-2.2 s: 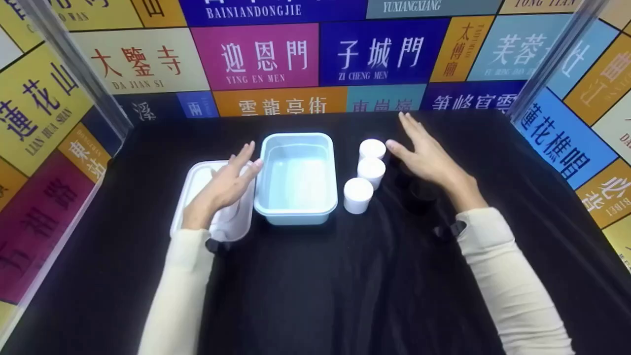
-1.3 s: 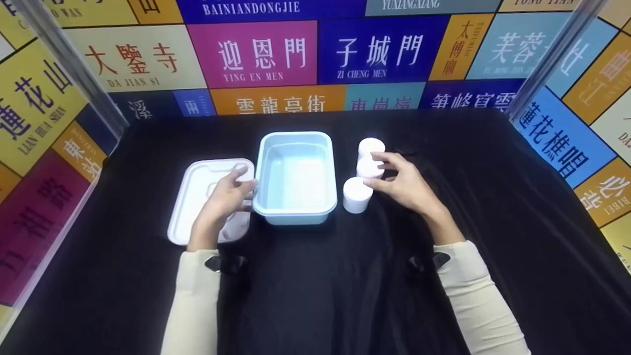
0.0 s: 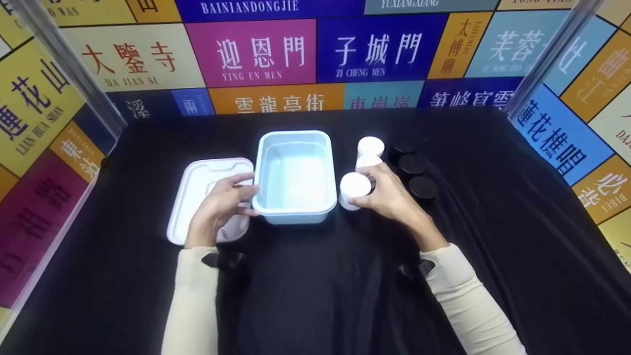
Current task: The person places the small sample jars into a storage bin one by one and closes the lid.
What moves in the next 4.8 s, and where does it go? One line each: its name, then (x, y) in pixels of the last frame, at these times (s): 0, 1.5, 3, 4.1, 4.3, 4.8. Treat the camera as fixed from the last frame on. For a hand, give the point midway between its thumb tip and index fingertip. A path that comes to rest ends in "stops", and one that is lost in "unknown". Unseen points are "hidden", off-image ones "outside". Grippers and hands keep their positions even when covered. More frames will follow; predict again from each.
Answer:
small white jar: (354, 190) (300, 160) (279, 190) stops
right hand: (360, 183) (305, 153) (288, 182) (342, 146) (362, 145) (377, 150)

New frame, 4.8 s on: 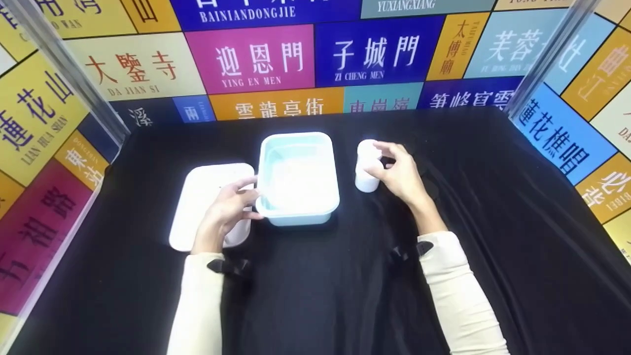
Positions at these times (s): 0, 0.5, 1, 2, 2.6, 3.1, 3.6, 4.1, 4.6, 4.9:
small white jar: (367, 176) (368, 175) (368, 174) (355, 152) (323, 141) (292, 153) (286, 163) (283, 172) stops
right hand: (376, 153) (377, 163) (375, 166) (362, 144) (330, 137) (300, 148) (295, 157) (295, 165) (295, 166) (297, 161)

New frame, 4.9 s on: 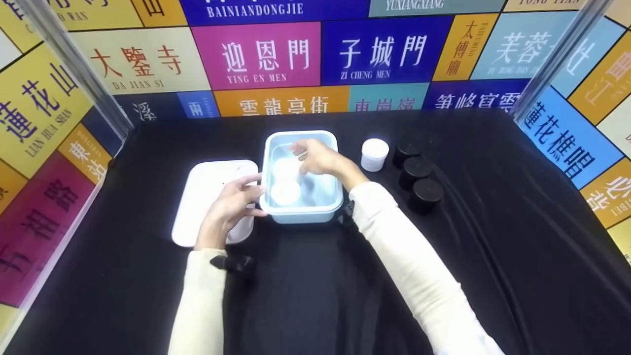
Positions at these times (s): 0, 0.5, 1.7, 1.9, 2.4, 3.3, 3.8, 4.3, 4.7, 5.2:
small white jar: (375, 155) (375, 155) (375, 155) (375, 155) (374, 153) (369, 145) (358, 140) (332, 131) (310, 133) (296, 135)
right hand: (301, 159) (307, 143) (373, 135) (377, 137) (381, 145) (377, 138) (366, 132) (338, 125) (316, 128) (303, 129)

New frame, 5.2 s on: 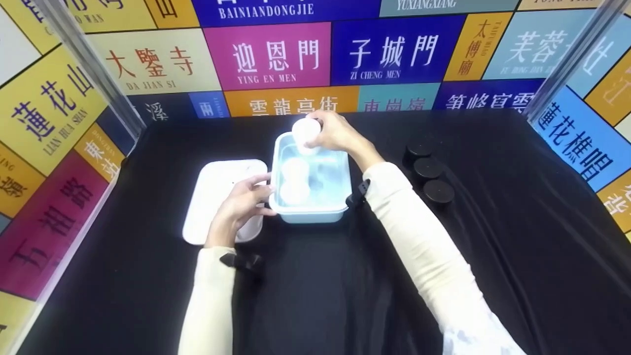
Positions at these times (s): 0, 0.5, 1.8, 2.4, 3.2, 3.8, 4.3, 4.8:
small white jar: (306, 135) (301, 146) (297, 155) stops
right hand: (313, 129) (311, 140) (310, 144) (319, 141) (350, 137) (398, 155) (432, 164) (441, 178)

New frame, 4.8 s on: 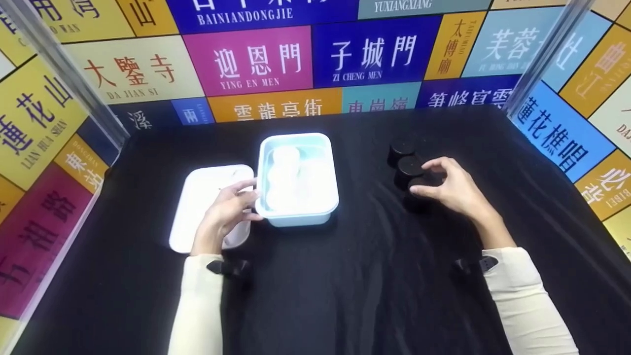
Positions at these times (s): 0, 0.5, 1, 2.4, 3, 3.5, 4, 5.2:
small black jar: (420, 194) (421, 194) (421, 194) (379, 171) (350, 156) (319, 166) (311, 176) (308, 194)
right hand: (424, 175) (422, 183) (421, 189) (383, 161) (355, 149) (326, 162) (315, 171) (319, 191)

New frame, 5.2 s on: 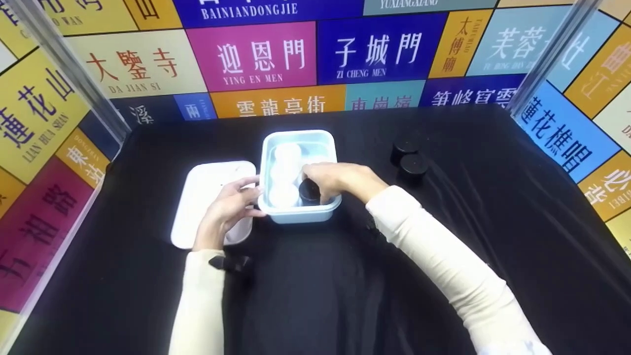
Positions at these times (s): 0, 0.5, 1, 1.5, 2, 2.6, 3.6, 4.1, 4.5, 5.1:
small black jar: (412, 170) (412, 170) (412, 170) (412, 170) (412, 170) (412, 170) (414, 169) (410, 164) (401, 158) (377, 158)
right hand: (322, 189) (320, 188) (335, 161) (373, 149) (409, 141) (418, 151) (417, 162) (413, 157) (405, 149) (381, 147)

